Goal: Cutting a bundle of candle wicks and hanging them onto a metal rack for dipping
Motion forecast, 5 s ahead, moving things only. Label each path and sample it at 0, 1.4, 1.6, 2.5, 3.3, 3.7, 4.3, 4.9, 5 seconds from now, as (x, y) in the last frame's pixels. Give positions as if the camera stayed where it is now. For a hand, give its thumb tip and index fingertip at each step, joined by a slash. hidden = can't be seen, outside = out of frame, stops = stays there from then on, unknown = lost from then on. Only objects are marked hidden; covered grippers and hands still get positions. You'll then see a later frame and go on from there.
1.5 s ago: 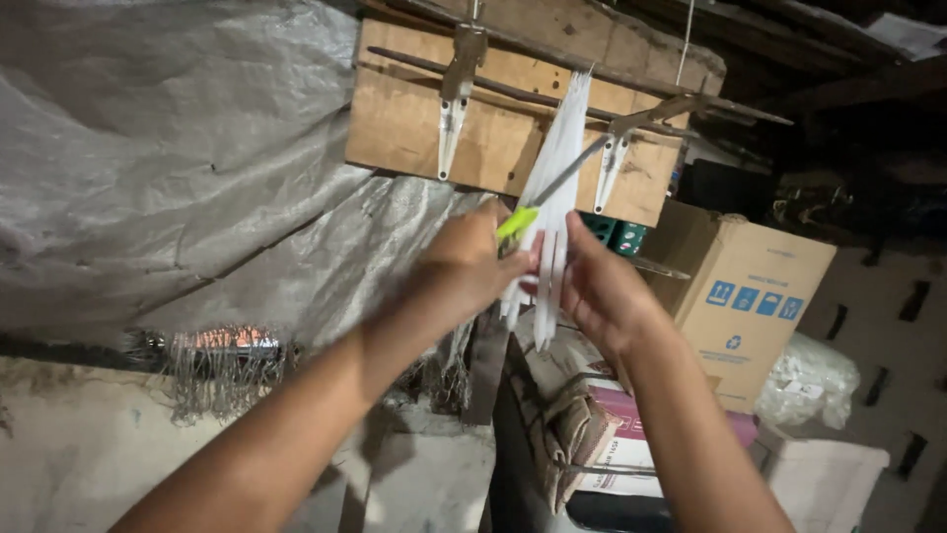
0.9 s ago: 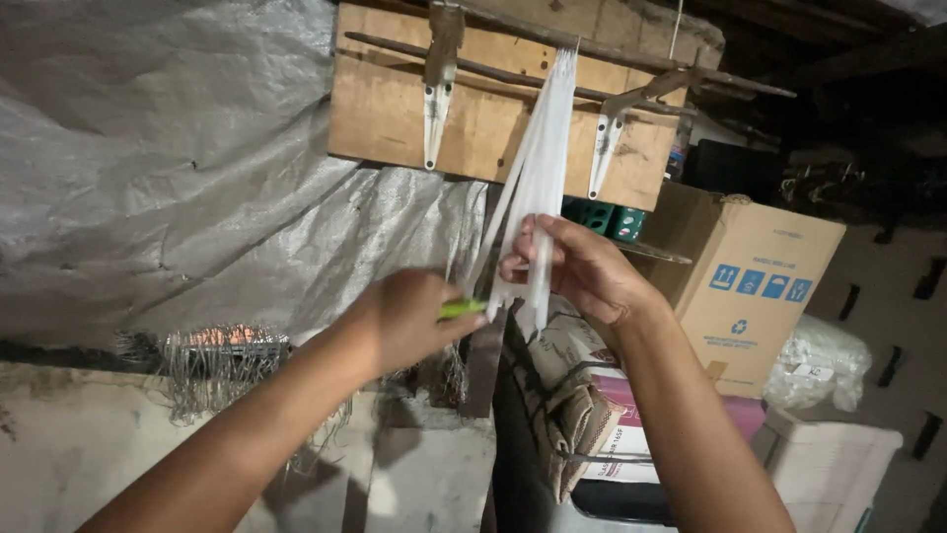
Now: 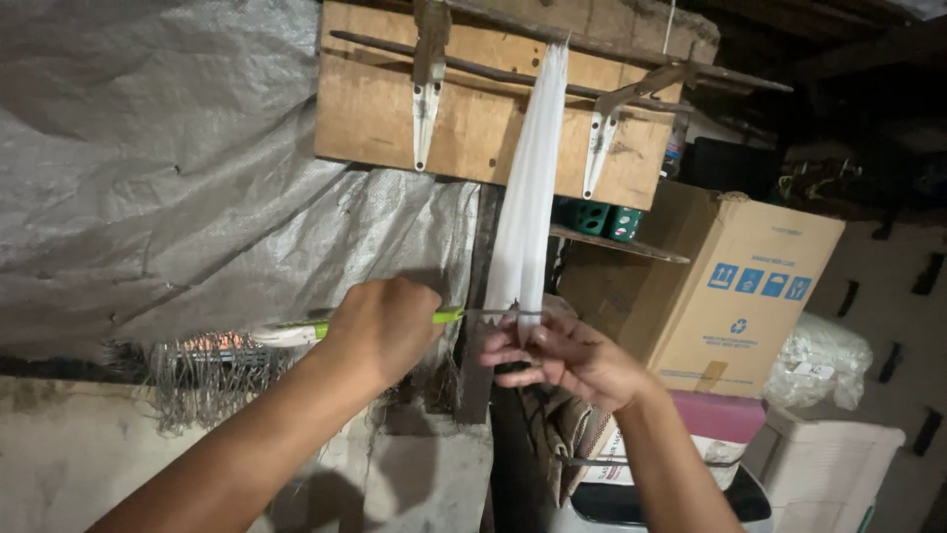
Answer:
green utility knife: (422, 318) (428, 283) (494, 232) (496, 223) (480, 238) (417, 333) (411, 318) (439, 315) (423, 317)
left hand: (435, 327)/(423, 346) (448, 308)/(423, 321) (517, 245)/(497, 256) (516, 240)/(490, 245) (500, 286)/(476, 255) (460, 350)/(438, 347) (433, 331)/(412, 348) (439, 308)/(432, 323) (441, 319)/(433, 340)

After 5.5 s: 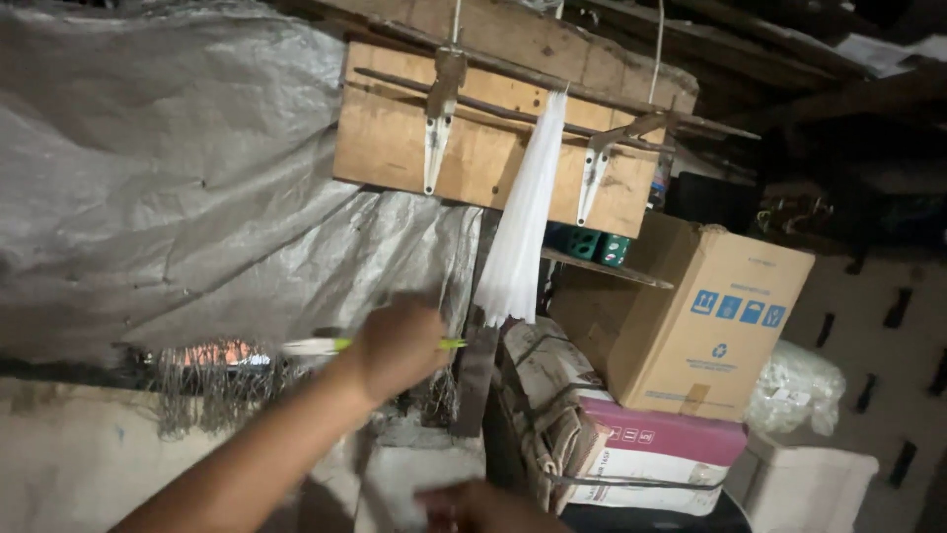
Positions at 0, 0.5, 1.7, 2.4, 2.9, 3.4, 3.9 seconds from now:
green utility knife: (414, 343) (388, 325) (527, 255) (459, 333) (496, 317) (471, 339) (426, 336)
left hand: (448, 354)/(426, 366) (398, 360)/(374, 357) (534, 275)/(515, 243) (480, 343)/(456, 354) (528, 327)/(510, 319) (494, 346)/(481, 357) (473, 365)/(449, 372)
right hand: (419, 499)/(423, 521) (434, 527)/(425, 521) (563, 338)/(538, 330) (529, 254)/(521, 269) (537, 248)/(509, 258) (529, 241)/(518, 250) (523, 248)/(517, 266)

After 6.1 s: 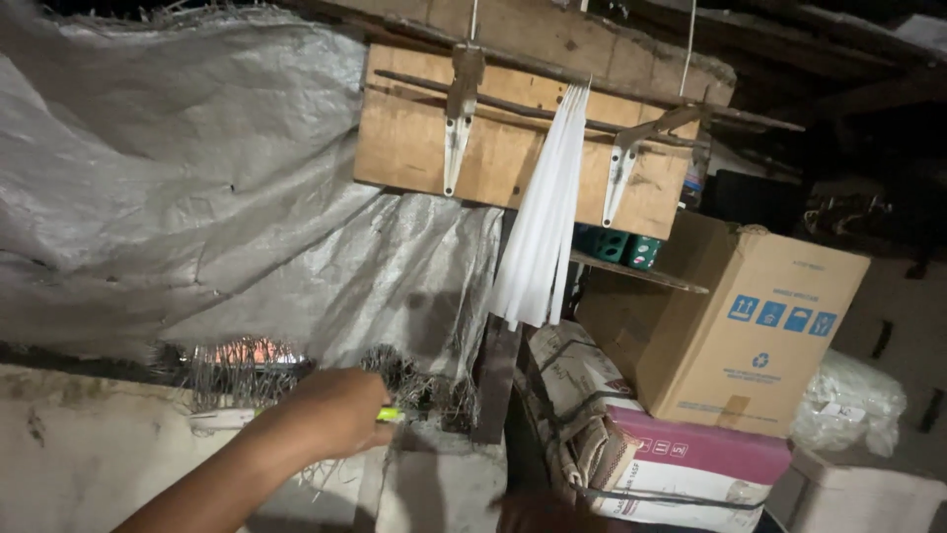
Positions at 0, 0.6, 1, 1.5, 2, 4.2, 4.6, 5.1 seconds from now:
green utility knife: (370, 416) (513, 176) (505, 65) (508, 44) (767, 139) hidden hidden hidden
bundle of thin white candles: (547, 207) (547, 207) (547, 207) (600, 173) outside hidden hidden hidden
thin wooden rod: (592, 83) (592, 83) (592, 77) (709, 46) outside hidden hidden hidden
left hand: (398, 437)/(369, 426) (520, 198)/(500, 191) (530, 47)/(533, 61) (534, 21)/(547, 27) (761, 164)/(748, 168) unknown
right hand: (556, 463)/(542, 493) (610, 203)/(613, 191) (597, 123)/(601, 108) (728, 54)/(731, 50) outside unknown

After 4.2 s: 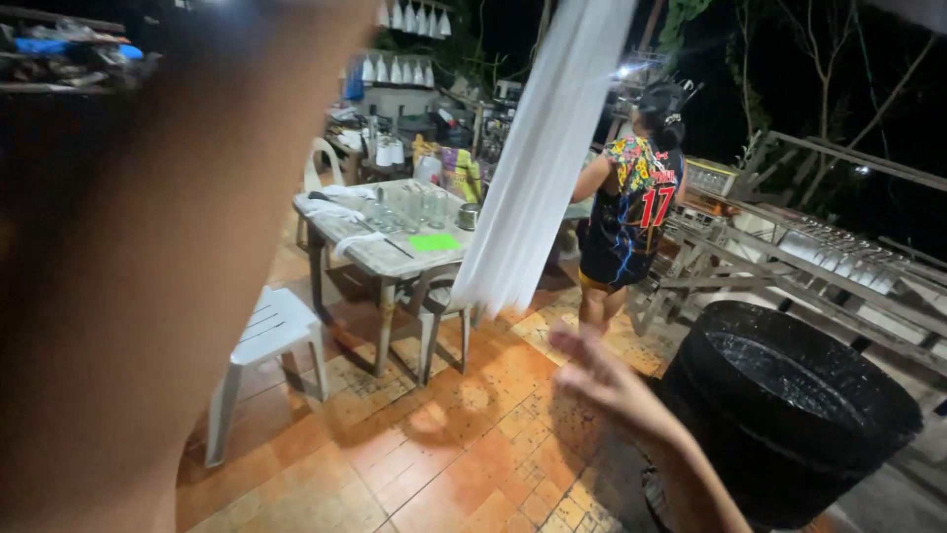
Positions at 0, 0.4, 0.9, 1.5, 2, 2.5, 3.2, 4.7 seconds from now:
green utility knife: hidden (514, 243) (520, 196) (590, 164) (648, 158) (679, 176) (737, 197) (760, 185)
bundle of thin white candles: hidden (541, 326) (540, 260) (595, 215) (651, 202) (677, 198) (746, 221) (796, 176)
thin wooden rod: hidden (562, 257) (555, 202) (624, 171) (676, 168) (698, 185) (762, 208) (814, 167)
right hand: (557, 382)/(549, 334) (532, 320)/(518, 317) (537, 270)/(541, 270) (589, 213)/(582, 218) (639, 207)/(635, 211) (679, 209)/(693, 214) (753, 219)/(756, 221) (822, 184)/(821, 186)

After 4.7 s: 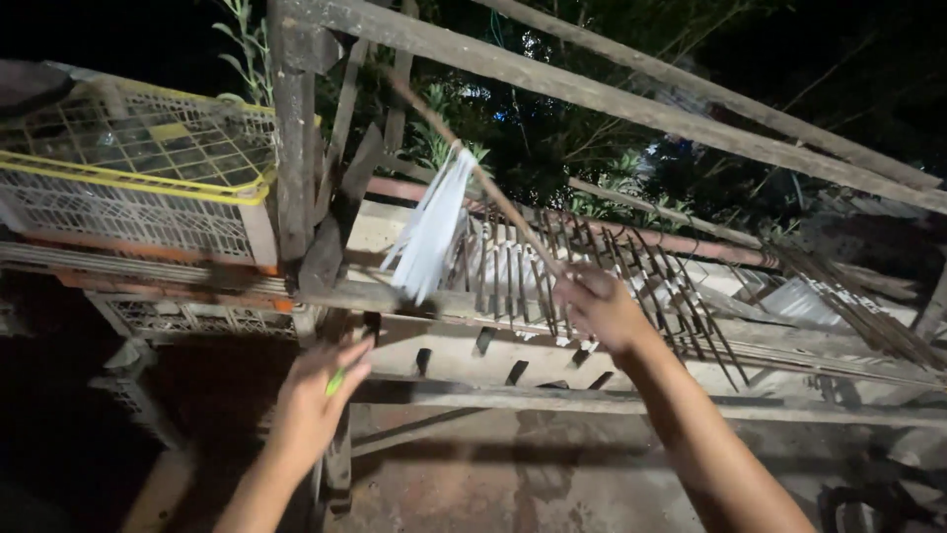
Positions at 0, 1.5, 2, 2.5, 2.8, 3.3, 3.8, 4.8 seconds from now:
green utility knife: (336, 382) hidden hidden (417, 376) (475, 263) (468, 265) (460, 249) (464, 244)
bundle of thin white candles: (432, 225) (474, 256) (480, 251) (478, 251) (474, 244) (467, 248) (481, 273) (480, 273)
thin wooden rod: (481, 178) (486, 242) (494, 240) (472, 246) (468, 254) (463, 259) (475, 260) (472, 262)
right hand: (562, 287)/(553, 284) (489, 276)/(490, 272) (482, 287)/(491, 268) (464, 309)/(477, 286) (485, 329)/(493, 300) (481, 326)/(490, 293) (484, 318)/(478, 297) (476, 325)/(475, 303)

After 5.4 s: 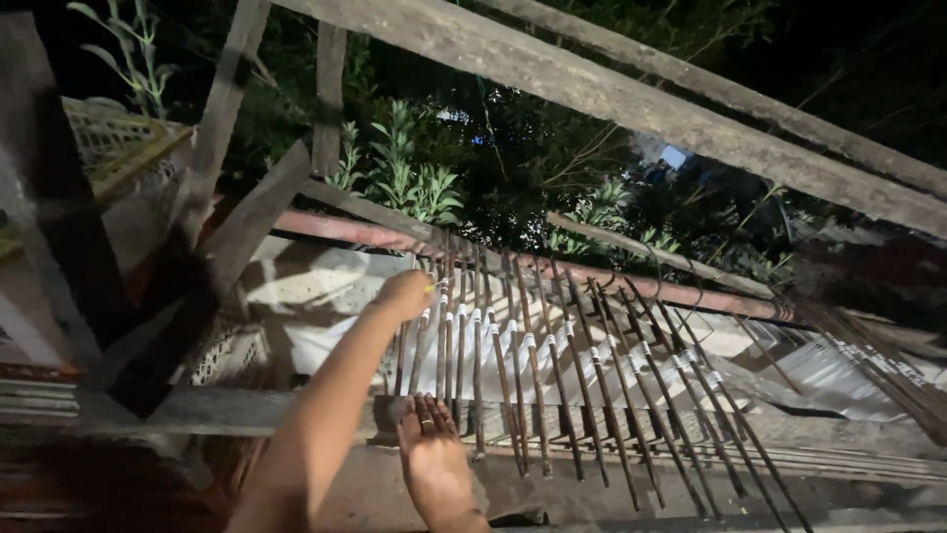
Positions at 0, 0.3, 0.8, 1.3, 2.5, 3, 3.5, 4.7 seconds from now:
green utility knife: (425, 290) (407, 302) (406, 300) (401, 302) (381, 373) outside hidden hidden
bundle of thin white candles: (410, 343) (433, 347) (415, 350) (423, 349) (415, 330) (415, 330) (415, 330) hidden
thin wooden rod: (404, 338) (423, 333) (406, 342) (416, 337) (400, 331) (400, 331) hidden hidden
left hand: (434, 298)/(427, 305) (433, 296)/(439, 298) (422, 308)/(426, 315) (422, 288)/(425, 295) (397, 377)/(396, 387) outside unknown
right hand: (398, 429)/(412, 404) (407, 452)/(409, 405) (412, 432)/(411, 397) (408, 448)/(411, 403) outside unknown

